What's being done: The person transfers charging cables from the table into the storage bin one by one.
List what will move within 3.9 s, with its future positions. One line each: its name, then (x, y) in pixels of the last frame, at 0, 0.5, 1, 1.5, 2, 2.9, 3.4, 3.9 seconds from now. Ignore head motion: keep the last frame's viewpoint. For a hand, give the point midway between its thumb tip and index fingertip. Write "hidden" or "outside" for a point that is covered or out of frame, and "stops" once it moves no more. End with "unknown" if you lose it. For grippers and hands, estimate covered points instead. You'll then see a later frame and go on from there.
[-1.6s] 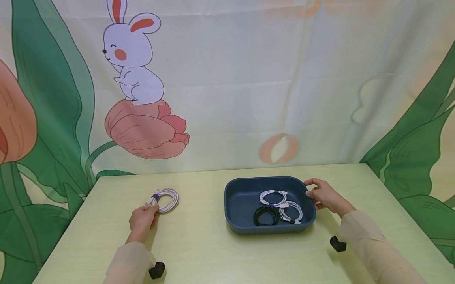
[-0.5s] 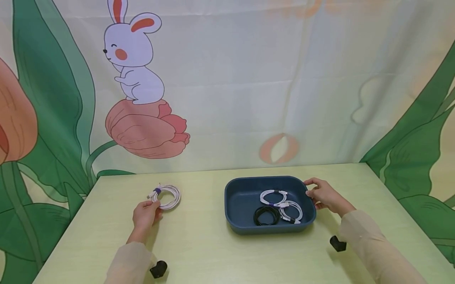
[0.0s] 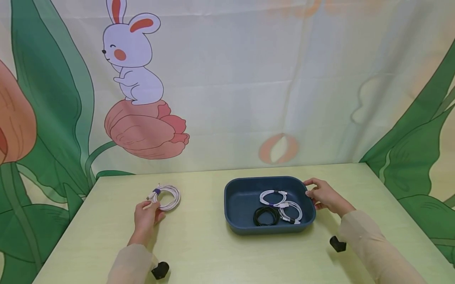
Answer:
coiled white charging cable with blue strap: (166, 197) (166, 198) (165, 198) (167, 197) (170, 196) (180, 194) (187, 192) (192, 191)
left hand: (158, 195) (158, 195) (155, 193) (156, 189) (159, 189) (170, 186) (175, 184) (180, 183)

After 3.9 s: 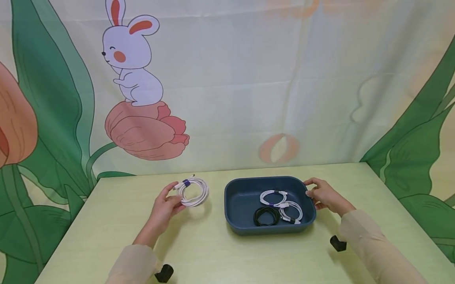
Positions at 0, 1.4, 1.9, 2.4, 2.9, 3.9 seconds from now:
coiled white charging cable with blue strap: (193, 192) (211, 193) (218, 193) (224, 193) (228, 194) (237, 195)
left hand: (181, 184) (197, 183) (203, 183) (208, 183) (212, 183) (220, 183)

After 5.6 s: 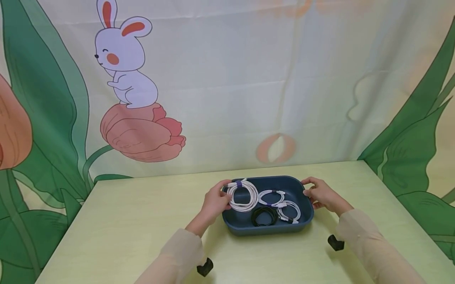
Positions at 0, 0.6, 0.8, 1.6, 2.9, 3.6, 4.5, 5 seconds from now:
left hand: (226, 183) (228, 183) (228, 183) (230, 182) (230, 184) (232, 183) (234, 185) (237, 190)

